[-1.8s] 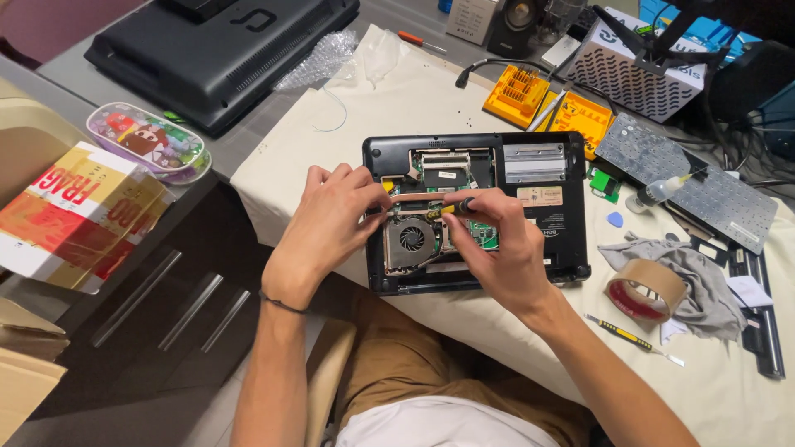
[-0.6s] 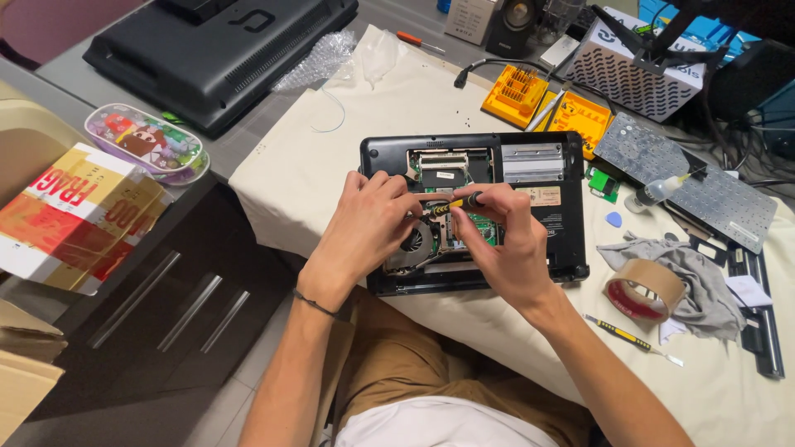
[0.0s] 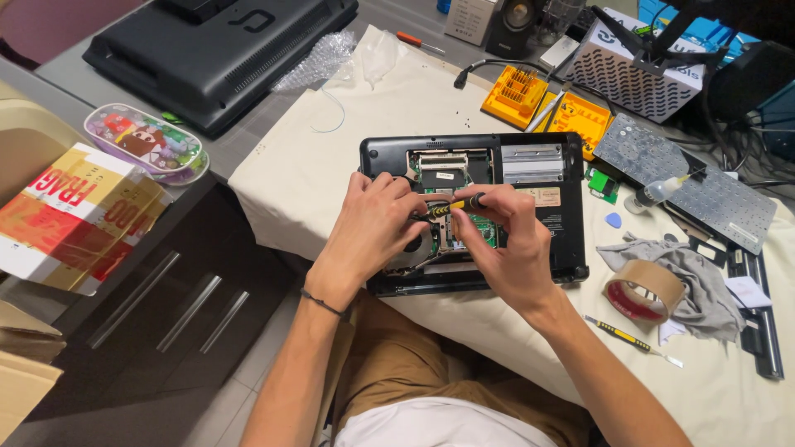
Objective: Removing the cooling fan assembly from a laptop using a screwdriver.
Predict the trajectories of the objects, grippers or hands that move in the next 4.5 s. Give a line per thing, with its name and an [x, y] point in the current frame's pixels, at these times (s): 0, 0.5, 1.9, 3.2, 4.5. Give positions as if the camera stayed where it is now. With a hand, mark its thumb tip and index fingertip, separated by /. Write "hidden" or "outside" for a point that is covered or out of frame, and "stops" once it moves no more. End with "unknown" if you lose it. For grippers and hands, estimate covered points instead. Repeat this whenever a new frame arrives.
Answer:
yellow and black screwdriver: [456, 206] [482, 197] [440, 119] [411, 245] [399, 240]
left hand: [424, 223]/[422, 214] [403, 200]/[402, 196] [315, 136]/[319, 130] [389, 265]/[381, 243] [389, 268]/[382, 248]
right hand: [457, 214]/[482, 196] [480, 208]/[517, 193] [439, 132]/[474, 101] [411, 252]/[426, 232] [393, 243]/[399, 232]

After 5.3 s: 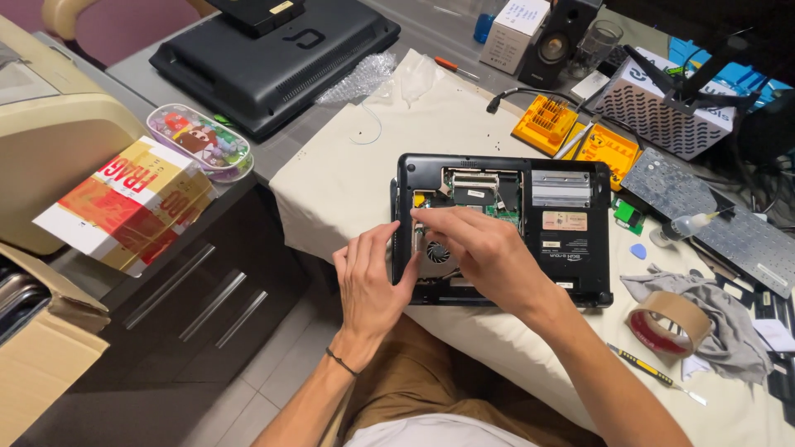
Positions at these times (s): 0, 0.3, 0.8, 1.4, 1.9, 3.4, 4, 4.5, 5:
left hand: [418, 254]/[400, 224] [417, 253]/[398, 227] [419, 255]/[390, 237] [416, 258]/[388, 254] [415, 257]/[388, 248] [415, 246]/[394, 224] [415, 247]/[392, 225] [401, 242]/[393, 224] [397, 241]/[392, 225]
right hand: [436, 234]/[410, 218] [441, 234]/[404, 211] [451, 239]/[404, 209] [453, 244]/[395, 211] [429, 229]/[425, 208] [432, 225]/[429, 222] [467, 238]/[428, 229] [434, 224]/[427, 216] [429, 228]/[428, 218]

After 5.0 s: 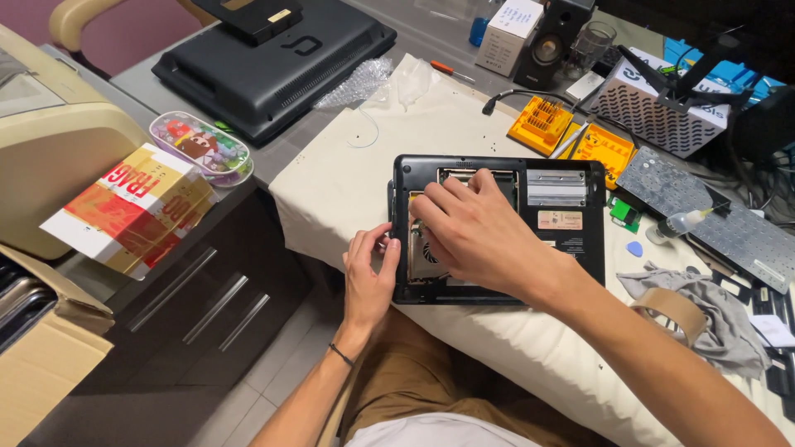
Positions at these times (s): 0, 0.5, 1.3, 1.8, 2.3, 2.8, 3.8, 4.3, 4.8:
yellow and black screwdriver: hidden hidden hidden [450, 220] [494, 238] [542, 246] [555, 249] [551, 247] [534, 259]
left hand: [397, 243]/[392, 227] [396, 243]/[392, 227] [399, 246]/[391, 228] [410, 245]/[406, 229] [420, 236]/[422, 232] [420, 228]/[413, 227] [421, 233]/[411, 224] [347, 120]/[343, 125] [386, 180]/[384, 177]
right hand: [428, 228]/[427, 218] [429, 225]/[426, 217] [439, 226]/[437, 218] [443, 223]/[447, 218] [485, 240]/[489, 237] [534, 245]/[541, 242] [546, 249]/[559, 247] [546, 248]/[556, 246] [529, 259]/[537, 255]

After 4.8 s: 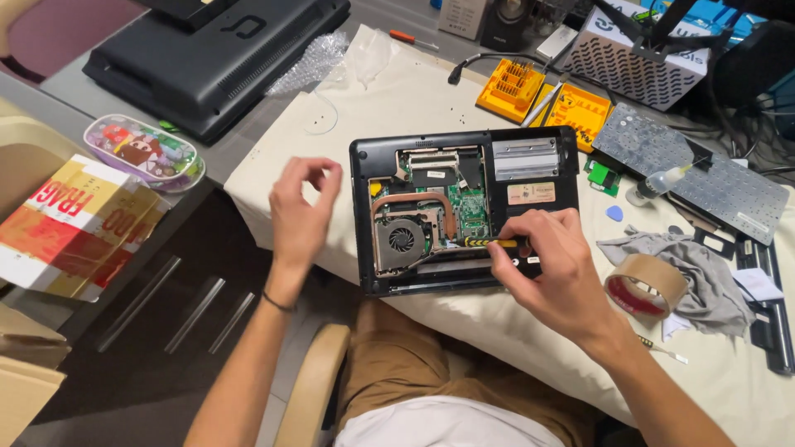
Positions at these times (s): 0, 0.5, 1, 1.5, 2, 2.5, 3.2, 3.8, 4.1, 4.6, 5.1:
yellow and black screwdriver: [497, 243] [424, 279] [414, 280] [444, 268] [503, 268] [505, 272] [509, 270] [517, 275] [547, 260] [580, 241] [582, 274]
gray laptop cooling fan: [401, 241] [401, 241] [401, 241] [401, 241] [402, 241] [406, 241] [412, 238] [417, 233] [416, 230] [413, 230] [411, 235]
left hand: [338, 170]/[336, 167] [374, 274]/[362, 241] [382, 286]/[364, 249] [381, 285]/[365, 250] [402, 263]/[393, 226] [411, 243]/[399, 224] [421, 242]/[405, 226] [418, 243]/[405, 222] [417, 241]/[402, 218] [415, 236]/[398, 213] [419, 241]/[400, 227]
right hand: [491, 243]/[499, 239] [422, 283]/[420, 278] [415, 285]/[414, 281] [445, 273]/[448, 271] [497, 269]/[515, 268] [498, 274]/[512, 269] [503, 272]/[518, 269] [511, 277]/[528, 280] [544, 260]/[561, 268] [585, 248]/[600, 251] [438, 266]/[430, 243]

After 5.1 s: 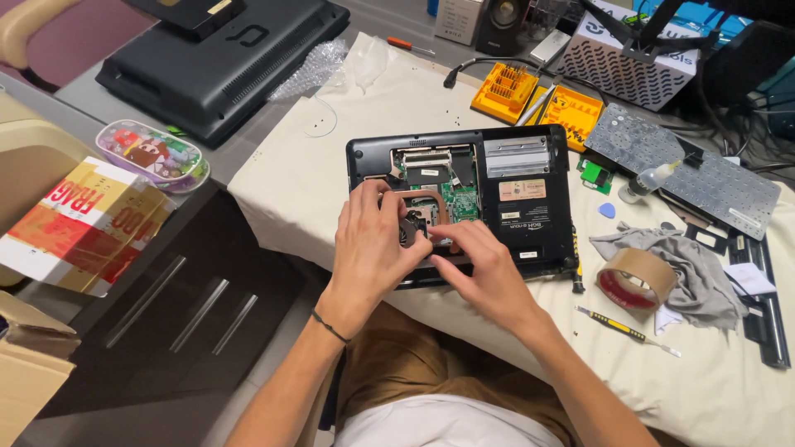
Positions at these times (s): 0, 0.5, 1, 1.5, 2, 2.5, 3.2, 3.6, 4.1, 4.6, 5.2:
gray laptop cooling fan: [409, 231] [391, 237] [406, 234] [437, 225] [427, 282] [422, 286] [423, 281] [426, 283] [406, 249] [333, 192] [299, 137]
left hand: [416, 236]/[398, 222] [397, 223]/[395, 221] [339, 252]/[354, 245] [346, 258]/[358, 253] [364, 255]/[368, 245] [384, 219]/[392, 213] [387, 218]/[394, 217] [382, 223]/[390, 218] [366, 257]/[386, 244] [314, 194]/[316, 180] [287, 137]/[277, 130]
right hand: [434, 258]/[426, 236] [412, 251]/[410, 230] [426, 234]/[428, 220] [457, 224]/[448, 219] [442, 266]/[431, 258] [434, 267]/[419, 261] [439, 264]/[424, 257] [442, 264]/[427, 255] [429, 238]/[422, 222] [417, 236]/[412, 208] [485, 242]/[480, 229]

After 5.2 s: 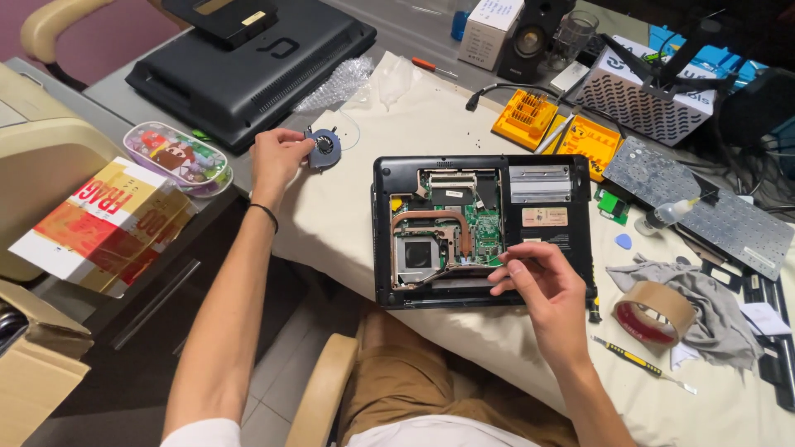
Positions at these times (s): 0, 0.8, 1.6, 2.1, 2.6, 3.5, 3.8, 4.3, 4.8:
left hand: [312, 146]/[303, 138] [382, 235]/[384, 224] [427, 295]/[417, 279] [427, 296]/[423, 285] [446, 278]/[443, 274] [447, 262]/[438, 274] [449, 259]/[437, 273] [431, 263]/[432, 261] [448, 267]/[437, 270]
right hand: [513, 264]/[508, 251] [513, 278]/[510, 272] [495, 291]/[492, 279] [480, 278]/[477, 267] stops

